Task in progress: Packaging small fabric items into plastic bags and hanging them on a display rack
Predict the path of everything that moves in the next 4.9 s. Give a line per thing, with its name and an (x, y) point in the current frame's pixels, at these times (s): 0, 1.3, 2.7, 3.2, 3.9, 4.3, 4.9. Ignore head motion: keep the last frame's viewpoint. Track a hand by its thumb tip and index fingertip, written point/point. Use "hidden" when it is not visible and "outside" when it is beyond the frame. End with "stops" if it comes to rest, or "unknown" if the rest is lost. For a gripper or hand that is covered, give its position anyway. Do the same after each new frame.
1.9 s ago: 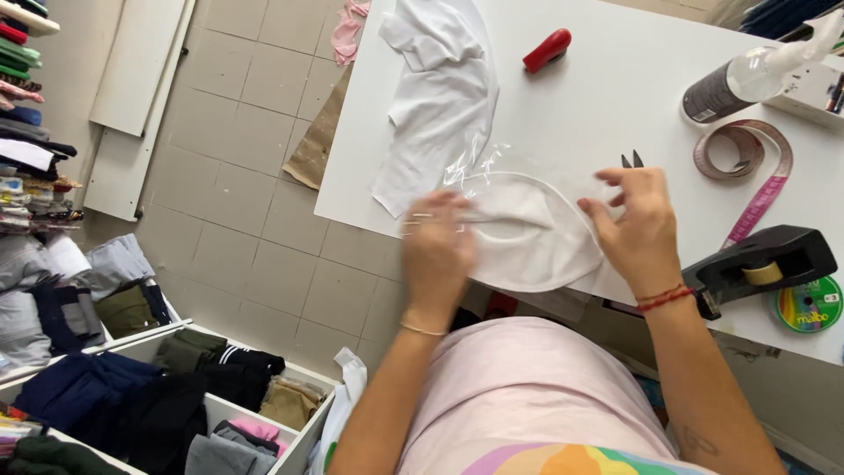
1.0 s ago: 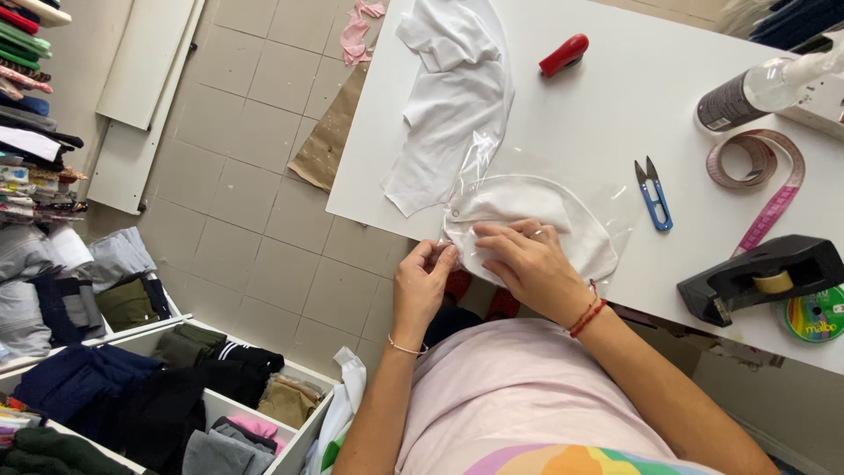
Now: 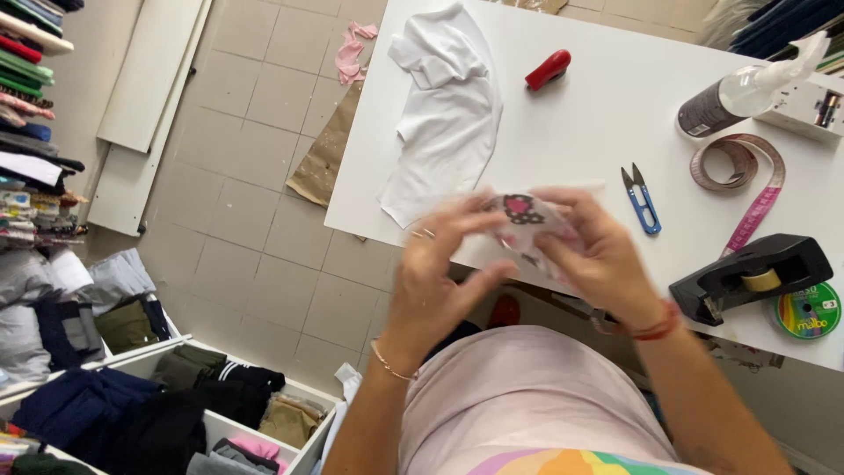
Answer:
pink patterned bib in clear plastic bag: (534, 235) (516, 221) (527, 234) (577, 257) (609, 260) (613, 234) (534, 223)
left hand: (522, 272)/(503, 208) (472, 203)/(452, 189) (496, 220)/(481, 207) (497, 257)/(503, 250) (546, 269)/(563, 261) (525, 260)/(531, 244) (524, 234)/(525, 230)
right hand: (538, 240)/(535, 195) (564, 262)/(550, 257) (591, 261)/(609, 259) (687, 278)/(735, 243) (727, 270)/(758, 247) (748, 233)/(783, 209) (608, 231)/(620, 217)

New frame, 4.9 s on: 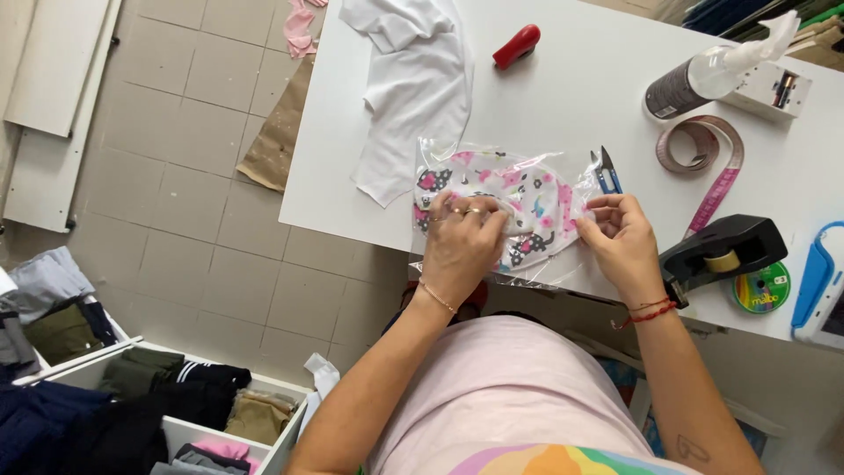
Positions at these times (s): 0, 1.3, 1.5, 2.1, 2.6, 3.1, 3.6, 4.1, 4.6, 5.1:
pink patterned bib in clear plastic bag: (508, 211) (504, 230) (510, 231) (513, 231) (516, 231) (514, 237) (518, 234) (529, 240) (508, 234) outside
blue thread snips: (607, 173) (616, 178) (613, 176) (510, 213) (506, 226) (494, 226) (493, 223) (512, 222) (605, 168) hidden
left hand: (498, 224)/(500, 220) (449, 230)/(400, 181) (451, 225)/(420, 213) (471, 232)/(442, 209) (467, 226)/(446, 207) (460, 229)/(444, 214) (461, 228)/(448, 228) (478, 232)/(477, 223) (484, 222)/(461, 220) outside
right hand: (582, 217)/(594, 203) (610, 208)/(619, 198) (608, 204)/(634, 177) (515, 221)/(503, 196) (502, 234)/(504, 216) (492, 232)/(497, 227) (484, 227)/(490, 222) (487, 226)/(491, 220) (595, 188)/(597, 174) outside

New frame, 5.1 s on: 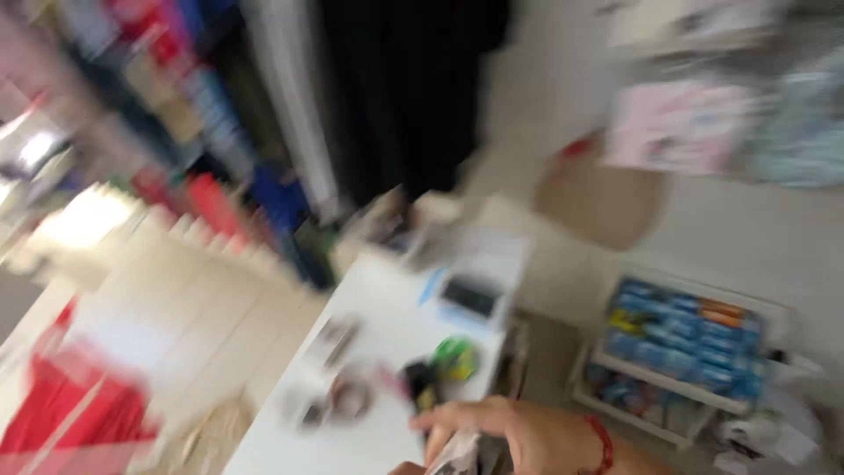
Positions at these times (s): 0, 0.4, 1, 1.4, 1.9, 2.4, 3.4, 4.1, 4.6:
pink patterned bib in clear plastic bag: (459, 455) (749, 288) outside (831, 121) (843, 119) (843, 119) hidden hidden hidden
left hand: (459, 439)/(435, 427) (737, 281)/(722, 254) outside outside outside (687, 236)/(745, 208) outside outside outside
right hand: (495, 461)/(418, 427) (770, 280)/(760, 265) outside outside outside outside (710, 469)/(700, 470) outside outside

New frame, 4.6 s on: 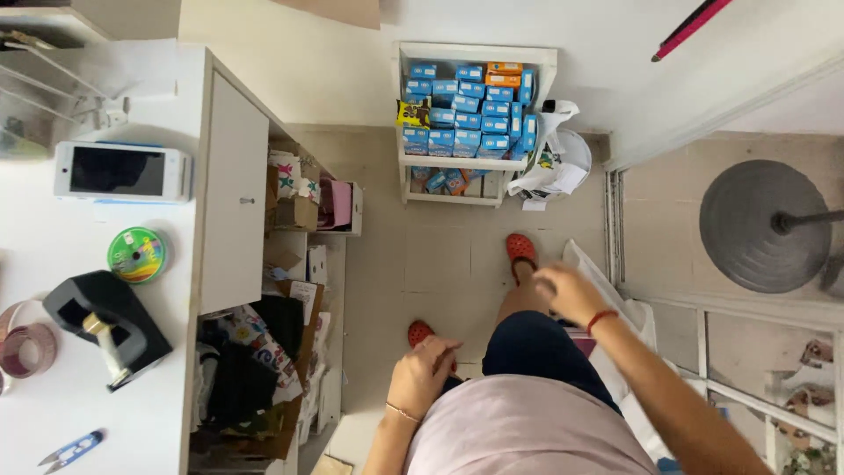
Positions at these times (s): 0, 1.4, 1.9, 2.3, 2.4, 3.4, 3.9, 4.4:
white plastic bag with green and yellow logo: (547, 161) (586, 148) (613, 136) (592, 127) (584, 130) (590, 124) (588, 113) (573, 114)
left hand: (448, 356)/(458, 343) (597, 168)/(594, 155) (599, 183)/(601, 172) (602, 184)/(602, 169) (602, 183)/(601, 169) (600, 194)/(599, 182) (605, 193)/(603, 192) (580, 206)/(576, 197)
right hand: (539, 287)/(534, 278) (627, 106)/(625, 103) (651, 94)/(672, 92) (651, 95)/(658, 94) (652, 102)/(652, 102) (663, 98)/(662, 103) (649, 94)/(650, 88) (594, 151)/(589, 147)

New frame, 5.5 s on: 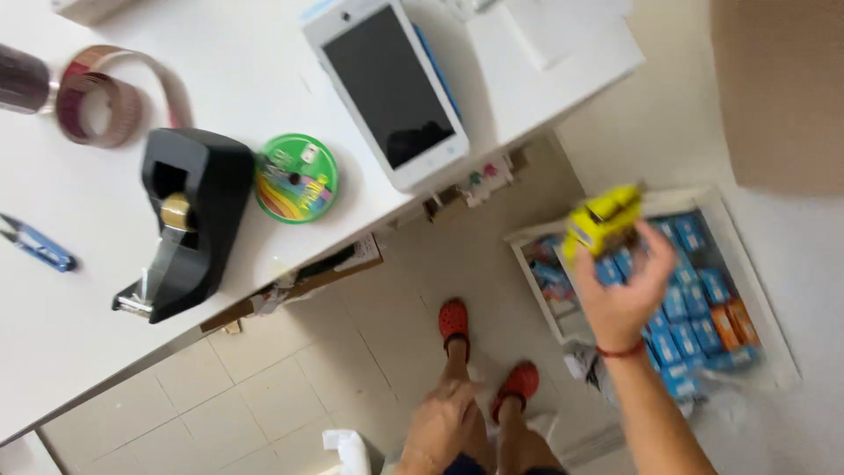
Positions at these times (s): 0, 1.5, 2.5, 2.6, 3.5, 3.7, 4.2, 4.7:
yellow and brown snack packet: (604, 222) (486, 124) stops
left hand: (472, 404)/(486, 390) (483, 394)/(492, 381) (507, 399)/(520, 379) (506, 399)/(520, 380) (508, 417)/(508, 403) (508, 418)/(508, 402) (493, 423)/(495, 404) (477, 416)/(477, 400)
right hand: (588, 246)/(640, 223) (558, 406)/(552, 395) (576, 401)/(571, 390) (578, 399)/(572, 387) (569, 409)/(567, 397) (564, 414)/(564, 403) (553, 424)/(554, 411) (538, 411)/(538, 400)

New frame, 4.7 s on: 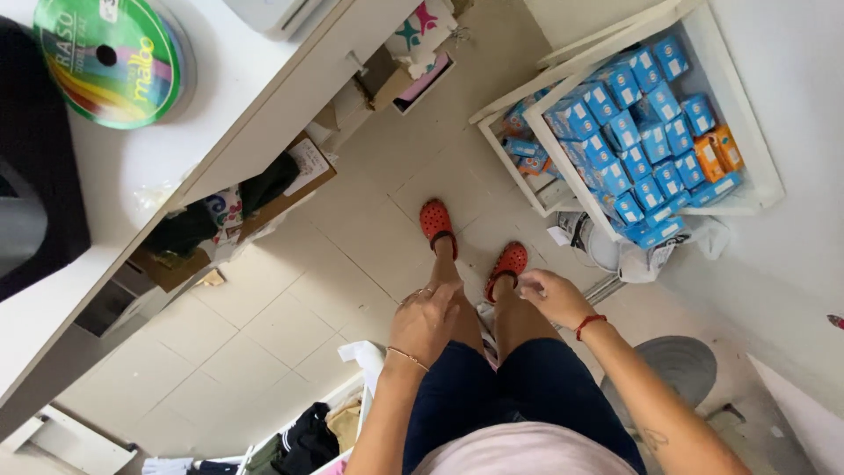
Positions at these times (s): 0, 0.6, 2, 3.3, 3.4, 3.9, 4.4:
left hand: (458, 309)/(455, 294) (454, 306)/(455, 287) (509, 274)/(511, 254) (508, 274)/(508, 255) (506, 275)/(508, 255) (498, 290)/(499, 268) (482, 307)/(487, 285)
right hand: (521, 289)/(520, 278) (521, 288)/(519, 276) (650, 38)/outside (687, 90)/(701, 67) (655, 112)/(663, 112) (559, 133)/(593, 102) (557, 128)/(598, 99)

